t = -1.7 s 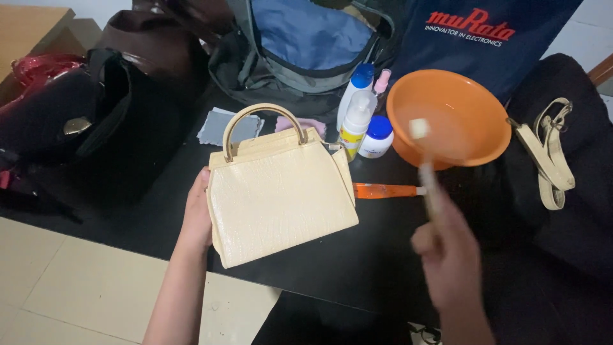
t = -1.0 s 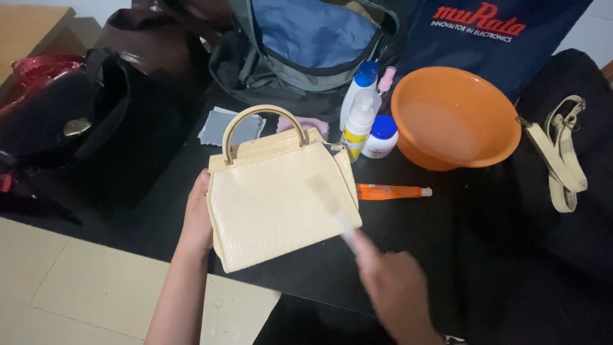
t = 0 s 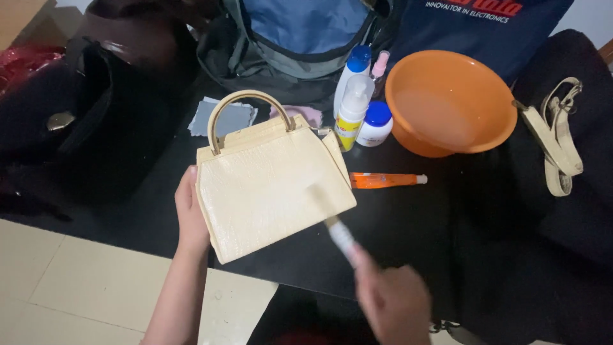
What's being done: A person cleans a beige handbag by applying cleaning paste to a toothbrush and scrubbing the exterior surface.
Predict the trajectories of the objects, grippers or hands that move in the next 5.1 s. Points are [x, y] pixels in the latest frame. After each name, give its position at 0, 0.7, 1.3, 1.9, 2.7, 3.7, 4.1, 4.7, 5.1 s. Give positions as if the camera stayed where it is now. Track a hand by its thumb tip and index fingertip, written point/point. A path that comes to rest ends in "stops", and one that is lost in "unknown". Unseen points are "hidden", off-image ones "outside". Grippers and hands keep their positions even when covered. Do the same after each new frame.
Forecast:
toothbrush: [341, 237] [327, 260] [305, 282] [320, 242] [348, 195] [461, 139] [478, 121] [328, 194] [285, 192]
left hand: [196, 171]/[210, 194] [202, 177]/[204, 200] [208, 185]/[203, 202] [211, 184]/[205, 204] [207, 179]/[210, 202] [215, 182]/[211, 203] [203, 178]/[213, 200] [199, 179]/[214, 200] [197, 178]/[212, 201]
right hand: [361, 271]/[358, 247] [336, 298]/[330, 277] [340, 301]/[328, 285] [341, 276]/[332, 249] [348, 236]/[345, 208] [474, 140]/[463, 138] [501, 140]/[488, 135] [339, 216]/[336, 193] [290, 235]/[286, 210]

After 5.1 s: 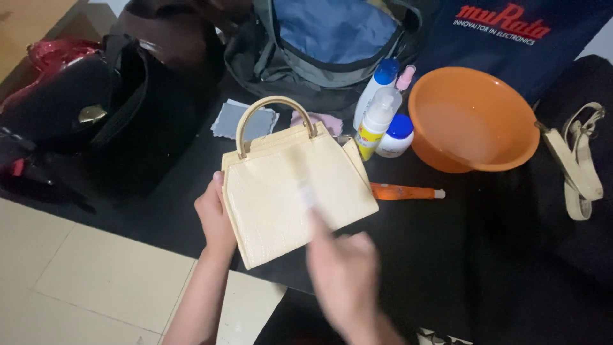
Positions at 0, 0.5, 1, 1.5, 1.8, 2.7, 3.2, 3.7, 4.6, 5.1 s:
toothbrush: [308, 196] [311, 203] [341, 195] [342, 197] [329, 201] [287, 204] [272, 226] [278, 252] [285, 254] [341, 229]
right hand: [311, 239]/[309, 214] [333, 234]/[331, 212] [353, 228]/[346, 204] [348, 239]/[341, 213] [341, 236]/[333, 215] [298, 246]/[289, 221] [299, 259]/[287, 230] [308, 281]/[294, 258] [312, 278]/[302, 257] [349, 269]/[345, 243]

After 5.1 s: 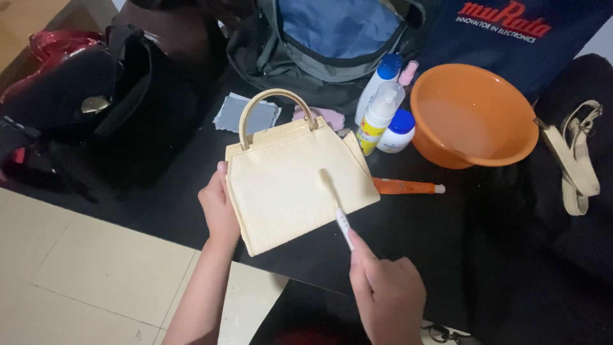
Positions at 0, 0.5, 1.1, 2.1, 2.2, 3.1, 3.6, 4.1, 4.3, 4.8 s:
toothbrush: [343, 222] [296, 256] [329, 233] [343, 232] [380, 214] [314, 203] [327, 205] [334, 169] [283, 195] [315, 178]
right hand: [350, 261]/[347, 236] [327, 285]/[318, 266] [343, 274]/[334, 249] [376, 259]/[365, 234] [392, 241]/[386, 214] [335, 229]/[330, 206] [355, 228]/[345, 205] [339, 203]/[332, 181] [310, 219]/[299, 201] [336, 210]/[326, 189]

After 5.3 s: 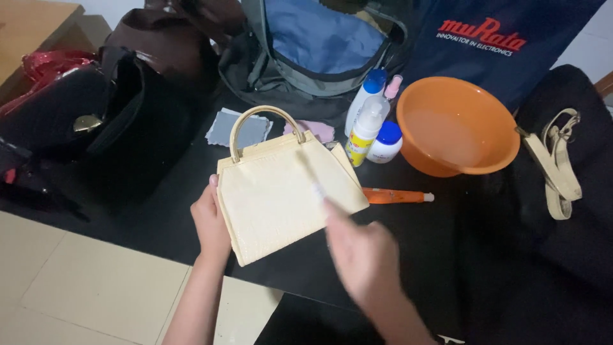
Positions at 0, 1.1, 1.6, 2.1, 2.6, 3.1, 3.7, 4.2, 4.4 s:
toothbrush: [319, 191] [275, 206] [290, 190] [263, 203] [280, 202] [325, 203] [373, 225] [349, 259] [357, 254]
right hand: [327, 229]/[322, 205] [301, 235]/[292, 213] [294, 232]/[287, 205] [286, 235]/[276, 212] [293, 242]/[284, 215] [346, 236]/[345, 224] [391, 262]/[382, 230] [380, 294]/[366, 258] [373, 307]/[361, 265]

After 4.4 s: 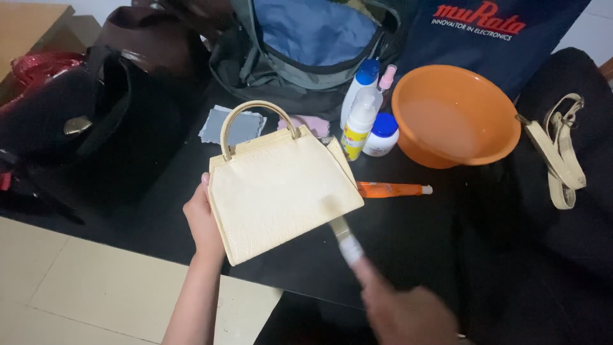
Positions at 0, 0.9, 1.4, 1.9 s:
toothbrush: [351, 248] [473, 136] [510, 127] [337, 244]
left hand: [209, 178]/[219, 205] [208, 176]/[223, 203] [211, 177]/[227, 199] [212, 176]/[229, 196]
right hand: [367, 301]/[355, 259] [483, 133]/[475, 139] [535, 151]/[524, 148] [352, 285]/[343, 257]

